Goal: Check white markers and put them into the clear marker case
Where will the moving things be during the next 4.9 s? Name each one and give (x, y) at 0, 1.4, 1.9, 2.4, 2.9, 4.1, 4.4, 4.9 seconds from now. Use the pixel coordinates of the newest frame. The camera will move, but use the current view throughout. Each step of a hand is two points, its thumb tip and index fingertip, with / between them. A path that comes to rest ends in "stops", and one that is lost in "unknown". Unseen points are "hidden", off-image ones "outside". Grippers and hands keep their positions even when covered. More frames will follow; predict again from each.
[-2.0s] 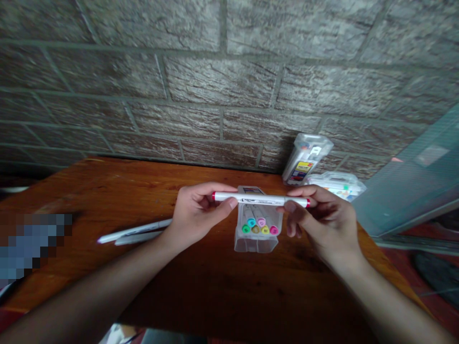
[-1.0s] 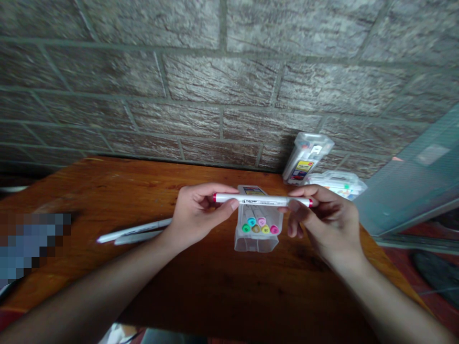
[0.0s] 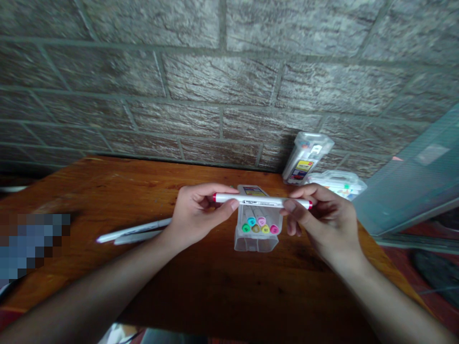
right hand: (279, 206)/(290, 200) (280, 207)/(280, 202) (285, 205)/(283, 200) (288, 203)/(283, 198) (277, 207)/(280, 198) (279, 207)/(289, 201) (287, 200)/(290, 198) (279, 208)/(289, 195)

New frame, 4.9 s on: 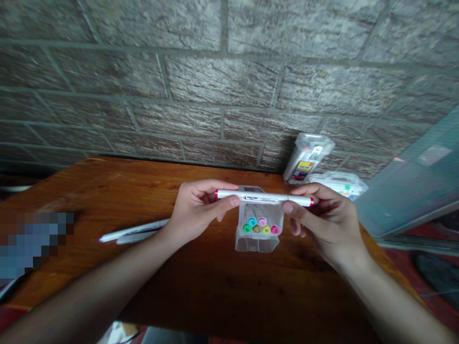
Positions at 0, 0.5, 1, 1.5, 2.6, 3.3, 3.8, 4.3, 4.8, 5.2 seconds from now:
white marker with red ends: (264, 198) (264, 194) (264, 195) (264, 198) (261, 189) stops
left hand: (243, 201)/(240, 192) (234, 192)/(238, 185) (240, 196)/(239, 190) (243, 202)/(239, 194) (228, 184)/(234, 177) (224, 180)/(230, 173) stops
right hand: (280, 209)/(290, 195) (294, 192)/(292, 192) (286, 198)/(290, 192) (283, 203)/(290, 196) (296, 189)/(296, 185) (298, 191)/(296, 182) (304, 188)/(296, 183) (307, 189)/(298, 183) stops

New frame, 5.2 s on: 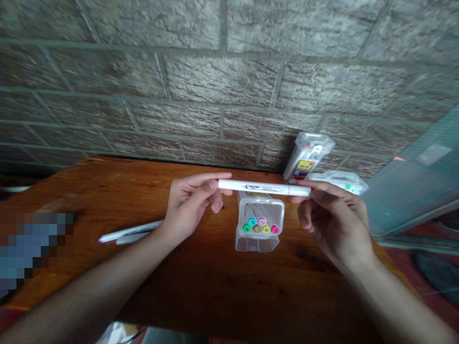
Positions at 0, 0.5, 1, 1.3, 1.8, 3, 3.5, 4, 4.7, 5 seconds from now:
white marker with red ends: (264, 187) (264, 187) (265, 187) (265, 187) (263, 186) (287, 199) (280, 147) (277, 135) (263, 139) (274, 161)
left hand: (221, 182)/(229, 172) (220, 180)/(229, 171) (220, 181)/(230, 171) (219, 181)/(229, 172) (220, 182)/(229, 173) (230, 182)/(240, 179) (278, 133)/(268, 128) (284, 132)/(287, 116) (263, 130)/(260, 119) (280, 166)/(290, 145)
right hand: (309, 190)/(300, 183) (308, 190)/(300, 183) (311, 188)/(301, 182) (315, 187)/(304, 181) (308, 188)/(299, 181) (332, 230)/(332, 203) (292, 169)/(288, 164) (271, 155)/(265, 150) (270, 166)/(265, 159) (270, 170)/(261, 163)

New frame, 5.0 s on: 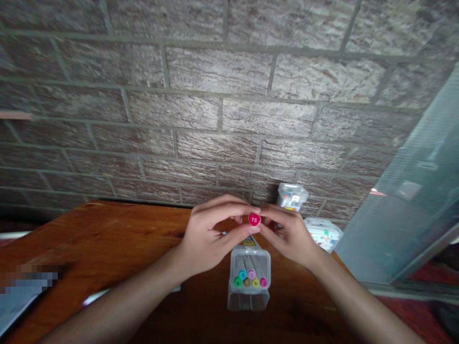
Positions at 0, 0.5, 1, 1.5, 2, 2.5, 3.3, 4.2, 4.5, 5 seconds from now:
white marker with red ends: (255, 220) (265, 238) (266, 241) (267, 243) (266, 242) (266, 242) (254, 209) (261, 238) (258, 231) (271, 214)
left hand: (257, 228)/(261, 215) (267, 244)/(270, 230) (268, 245)/(274, 232) (269, 246)/(276, 234) (268, 246)/(274, 233) (266, 246)/(273, 234) (236, 206)/(237, 199) (257, 238)/(251, 231) (257, 235)/(246, 230) (255, 230)/(252, 224)
right hand: (254, 224)/(247, 217) (256, 229)/(247, 220) (256, 230)/(248, 222) (256, 230)/(248, 222) (256, 231)/(247, 222) (257, 231)/(247, 222) (269, 219)/(265, 212) (266, 249)/(253, 231) (256, 244)/(251, 223) (266, 217)/(269, 213)

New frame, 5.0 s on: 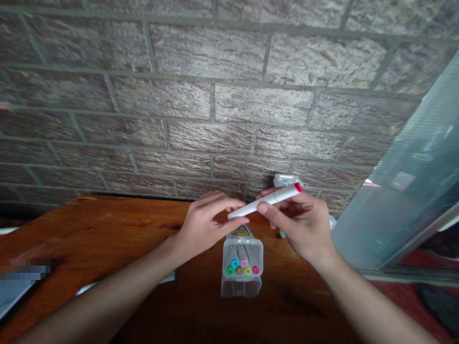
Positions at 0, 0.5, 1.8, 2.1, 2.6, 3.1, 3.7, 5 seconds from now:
white marker with red ends: (263, 203) (246, 207) (246, 223) (244, 234) (235, 218) (238, 220) (240, 223) (250, 211)
right hand: (258, 206)/(261, 202) (256, 200)/(257, 193) (248, 234)/(238, 222) (245, 242)/(237, 233) (248, 239)/(235, 206) (248, 237)/(239, 209) (246, 238)/(237, 214) (257, 222)/(246, 205)

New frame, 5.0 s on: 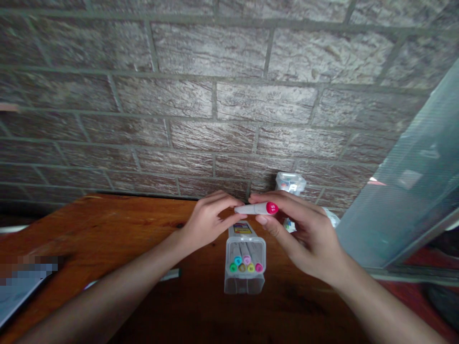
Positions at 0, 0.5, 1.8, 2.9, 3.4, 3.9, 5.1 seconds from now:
white marker with red ends: (253, 209) (253, 214) (334, 268) (256, 267) (255, 263) (254, 258) (253, 255)
left hand: (244, 215)/(242, 212) (237, 204)/(233, 203) (236, 207)/(241, 203) (239, 214)/(241, 220) (240, 214)/(241, 219) (240, 214)/(241, 219) (219, 190)/(222, 196)
right hand: (260, 219)/(249, 203) (262, 227)/(258, 215) (379, 288)/(376, 278) (264, 274)/(254, 269) (258, 270)/(252, 263) (256, 263)/(252, 264) (276, 194)/(271, 205)

